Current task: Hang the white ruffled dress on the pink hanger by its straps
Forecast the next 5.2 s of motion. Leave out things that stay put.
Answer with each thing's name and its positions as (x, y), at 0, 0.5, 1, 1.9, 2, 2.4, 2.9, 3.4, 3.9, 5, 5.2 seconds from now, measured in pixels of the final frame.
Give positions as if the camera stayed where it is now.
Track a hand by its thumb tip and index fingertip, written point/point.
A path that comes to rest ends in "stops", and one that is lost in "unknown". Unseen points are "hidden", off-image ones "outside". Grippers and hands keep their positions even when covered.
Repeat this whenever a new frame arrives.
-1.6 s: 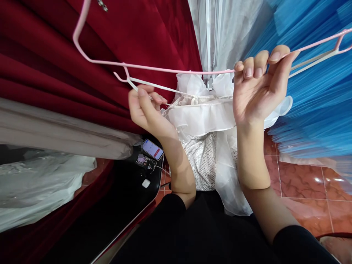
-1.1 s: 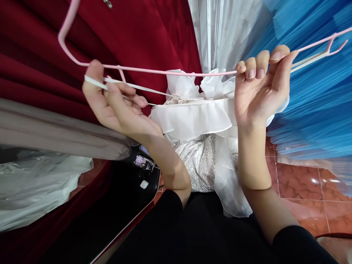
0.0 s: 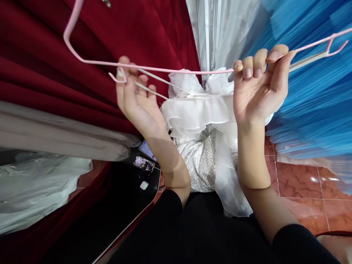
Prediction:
pink plastic hanger: (225, 72) (215, 75) (217, 74) (218, 77) (219, 75) (223, 73) (228, 66) (235, 69) (233, 70) (226, 71) (231, 70)
white ruffled dress: (208, 135) (210, 139) (216, 138) (215, 137) (214, 137) (213, 144) (209, 144) (209, 143) (206, 143) stops
left hand: (134, 79)/(124, 61) (143, 65)/(173, 66) (129, 64)/(168, 70) (133, 60)/(166, 74) (141, 59)/(169, 72) (144, 58)/(172, 70) (151, 86)/(148, 74) (91, 96)/(84, 68) (73, 61)/(80, 59) (122, 78)/(127, 78) (112, 85)/(107, 80)
right hand: (300, 43)/(276, 62) (307, 43)/(274, 54) (320, 73)/(324, 70) (349, 72)/(350, 47) (321, 73)/(326, 55) (294, 55)/(273, 43) (321, 27)/(296, 47) (322, 32)/(307, 47) (324, 28)/(292, 49) (308, 35)/(281, 54) (318, 33)/(288, 53)

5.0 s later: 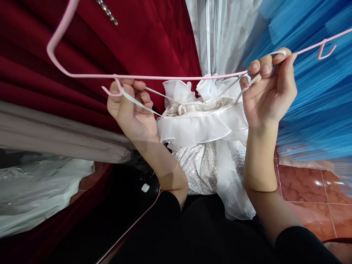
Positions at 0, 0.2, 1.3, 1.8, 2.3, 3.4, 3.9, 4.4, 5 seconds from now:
pink plastic hanger: (225, 76) (230, 75) (227, 74) (224, 73) (216, 79) (212, 77) (212, 76) (217, 76) (222, 74)
white ruffled dress: (206, 144) (207, 144) (210, 143) (210, 142) (213, 141) (214, 141) (212, 140) (208, 140) (209, 138)
left hand: (128, 83)/(132, 84) (118, 90)/(114, 85) unknown
right hand: (300, 44)/(276, 61) (309, 42)/(282, 60) (295, 49)/(273, 62) (293, 51)/(272, 63) (298, 78)/(324, 48) (302, 78)/(279, 94) (266, 56)/(246, 73) (291, 39)/(254, 75) (298, 38)/(256, 74)

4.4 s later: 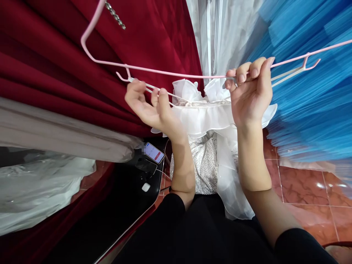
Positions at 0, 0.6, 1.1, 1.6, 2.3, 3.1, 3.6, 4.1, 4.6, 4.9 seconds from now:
pink plastic hanger: (219, 77) (223, 75) (222, 77) (222, 79) (219, 78) (224, 78) (223, 77) (227, 76) (222, 76) (223, 75)
left hand: (184, 81)/(174, 72) (147, 88)/(132, 79) (126, 88)/(122, 77) (134, 96)/(125, 86) (115, 89)/(118, 92) (133, 89)/(141, 88) (105, 77)/(119, 84) (116, 75)/(124, 80) (106, 83)/(119, 85) (105, 64)/(119, 76)
right hand: (290, 42)/(255, 76) (297, 41)/(256, 76) (301, 40)/(256, 74) (303, 37)/(260, 74) (293, 38)/(256, 76) (295, 40)/(258, 76) (292, 35)/(259, 75) (303, 30)/(261, 73) (299, 32)/(261, 72) (301, 30)/(261, 71)

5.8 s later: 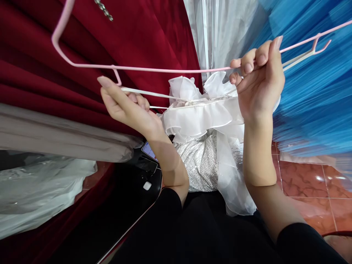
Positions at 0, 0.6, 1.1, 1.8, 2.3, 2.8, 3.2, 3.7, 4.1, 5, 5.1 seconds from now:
pink plastic hanger: (222, 69) (216, 68) (214, 72) (209, 74) (210, 74) (220, 69) (233, 69) (230, 69) (223, 66) (208, 76) (208, 74)
white ruffled dress: (207, 135) (209, 137) (214, 138) (218, 138) (216, 138) (212, 143) (208, 144) (207, 144) (211, 142) (215, 139) (213, 140)
left hand: (100, 76)/(122, 92) (152, 60)/(170, 61) (131, 54)/(171, 78) (129, 52)/(171, 84) (132, 46)/(170, 82) (169, 51)/(178, 64) (137, 92)/(122, 78) unknown
right hand: (298, 19)/(260, 63) (290, 25)/(257, 62) (275, 62)/(264, 60) (296, 66)/(289, 71) (305, 51)/(299, 54) (287, 38)/(258, 60) (324, 23)/(269, 58) (294, 39)/(263, 60) (294, 36)/(266, 51) (307, 49)/(298, 50) (273, 60)/(259, 59)

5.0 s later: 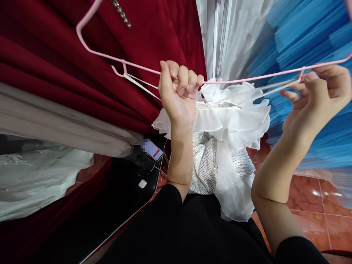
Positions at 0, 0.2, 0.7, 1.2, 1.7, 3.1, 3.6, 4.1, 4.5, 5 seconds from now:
pink plastic hanger: (216, 83) (216, 81) (218, 76) (225, 78) (223, 77) (228, 82) (222, 78) (214, 82) (209, 81) (210, 80)
white ruffled dress: (216, 142) (215, 142) (211, 140) (208, 143) (205, 142) (206, 138) (213, 140) (217, 142) (217, 141) (212, 145)
left hand: (159, 57)/(175, 78) (163, 56)/(177, 76) (176, 59)/(191, 67) (163, 93)/(167, 97) (147, 96)/(142, 88) (136, 90)/(134, 85) (171, 73)/(188, 83) (158, 70)/(177, 83) (156, 69)/(174, 82) (161, 67)/(176, 80)
right hand: (306, 68)/(299, 68) (276, 75)/(264, 72) (265, 58)/(243, 79) (264, 65)/(242, 82) (257, 66)/(244, 81) (268, 59)/(249, 81) (259, 67)/(243, 78) (288, 89)/(296, 86) (322, 79)/(326, 67) (257, 90)/(265, 75)

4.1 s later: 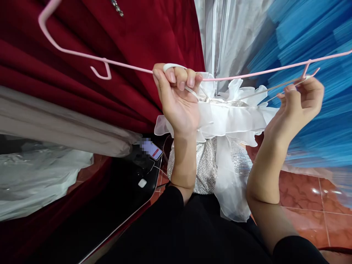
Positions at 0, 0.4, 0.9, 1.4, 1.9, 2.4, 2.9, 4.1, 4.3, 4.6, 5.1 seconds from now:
pink plastic hanger: (212, 80) (207, 79) (208, 78) (239, 70) (246, 69) (250, 66) (262, 67) (219, 81) (219, 84) (212, 82) (224, 73)
white ruffled dress: (216, 142) (215, 141) (210, 145) (211, 148) (206, 149) (204, 152) (210, 151) (220, 143) (220, 145) stops
left hand: (153, 68)/(173, 81) (151, 66)/(170, 80) (156, 64)/(173, 78) (180, 66)/(194, 75) (144, 88)/(133, 76) (124, 91)/(128, 90) (170, 89)/(148, 74) (156, 58)/(179, 88) (153, 58)/(179, 90) (159, 59)/(180, 88) (172, 58)/(192, 80)
right hand: (289, 87)/(298, 84) (326, 77)/(331, 64) (257, 88)/(265, 72) (284, 58)/(258, 69) (293, 56)/(266, 65) (299, 54)/(280, 59) (285, 66)/(265, 65) outside/(341, 71) outside/(337, 68) (343, 85)/outside (286, 67)/(251, 62)

